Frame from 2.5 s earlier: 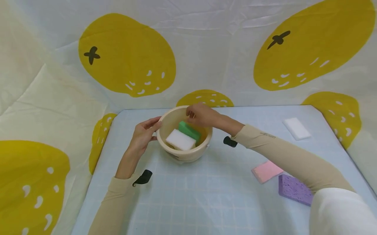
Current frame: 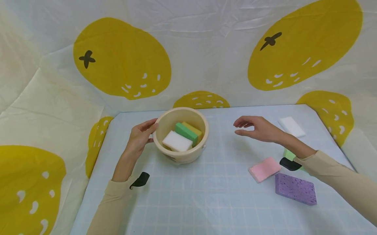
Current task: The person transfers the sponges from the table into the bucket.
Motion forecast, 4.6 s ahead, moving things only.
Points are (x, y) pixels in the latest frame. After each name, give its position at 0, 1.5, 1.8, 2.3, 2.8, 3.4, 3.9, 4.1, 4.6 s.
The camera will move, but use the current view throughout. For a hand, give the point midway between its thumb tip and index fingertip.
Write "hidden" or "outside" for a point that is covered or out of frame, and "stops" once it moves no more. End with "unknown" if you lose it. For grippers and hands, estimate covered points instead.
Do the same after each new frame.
pink sponge: (264, 169) (264, 169) (263, 170) (263, 170) (265, 170) (262, 167) (256, 159) (254, 156) (248, 146)
right hand: (236, 131) (260, 163) (262, 169) (262, 171) (262, 170) (260, 164) (256, 156) (254, 153) (249, 141)

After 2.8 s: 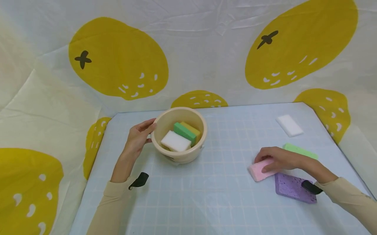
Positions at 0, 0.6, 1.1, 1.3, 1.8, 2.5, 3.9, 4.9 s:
pink sponge: (263, 168) (261, 165) (255, 158) (252, 155) (247, 144) (235, 130) (200, 116) (177, 126)
right hand: (260, 169) (258, 162) (254, 154) (252, 151) (247, 140) (237, 126) (202, 110) (177, 122)

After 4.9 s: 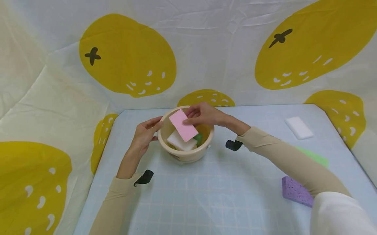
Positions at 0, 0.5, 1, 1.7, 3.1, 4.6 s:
pink sponge: (183, 125) (178, 134) (178, 138) stops
right hand: (184, 121) (178, 129) (179, 136) (184, 127) (213, 123) (261, 135)

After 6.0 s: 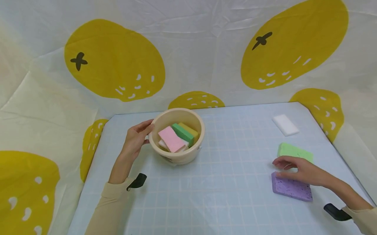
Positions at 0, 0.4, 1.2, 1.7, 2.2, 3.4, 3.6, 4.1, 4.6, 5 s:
purple sponge: (292, 187) (292, 187) (294, 188) (288, 185) (275, 173) (257, 153) (254, 151) (245, 143) (236, 134) (227, 127)
right hand: (278, 171) (282, 180) (285, 179) (285, 175) (278, 163) (261, 142) (258, 139) (250, 131) (240, 121) (231, 114)

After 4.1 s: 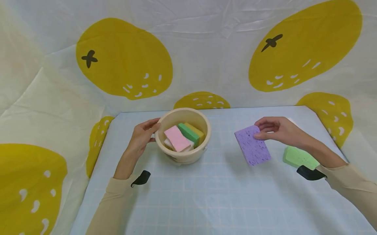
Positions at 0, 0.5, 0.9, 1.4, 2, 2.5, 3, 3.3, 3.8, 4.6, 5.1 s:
purple sponge: (252, 145) (243, 135) (234, 128) (220, 123) (201, 120) (191, 122) (188, 126) (187, 129) stops
right hand: (257, 133) (247, 123) (238, 115) (226, 109) (205, 107) (192, 111) (187, 117) (186, 121) (191, 119) (218, 116) (240, 119)

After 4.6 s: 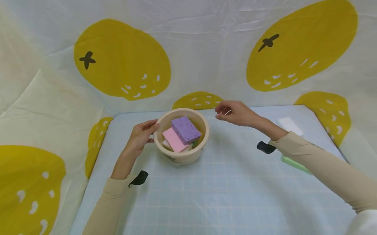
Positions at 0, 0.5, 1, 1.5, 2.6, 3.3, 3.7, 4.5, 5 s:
light green sponge: (296, 164) (296, 164) (296, 164) (296, 164) (296, 164) (301, 161) (304, 163) (295, 145) (285, 133)
right hand: (216, 116) (238, 119) (256, 124) (272, 130) (297, 151) (301, 156) (305, 155) (301, 138) (293, 126)

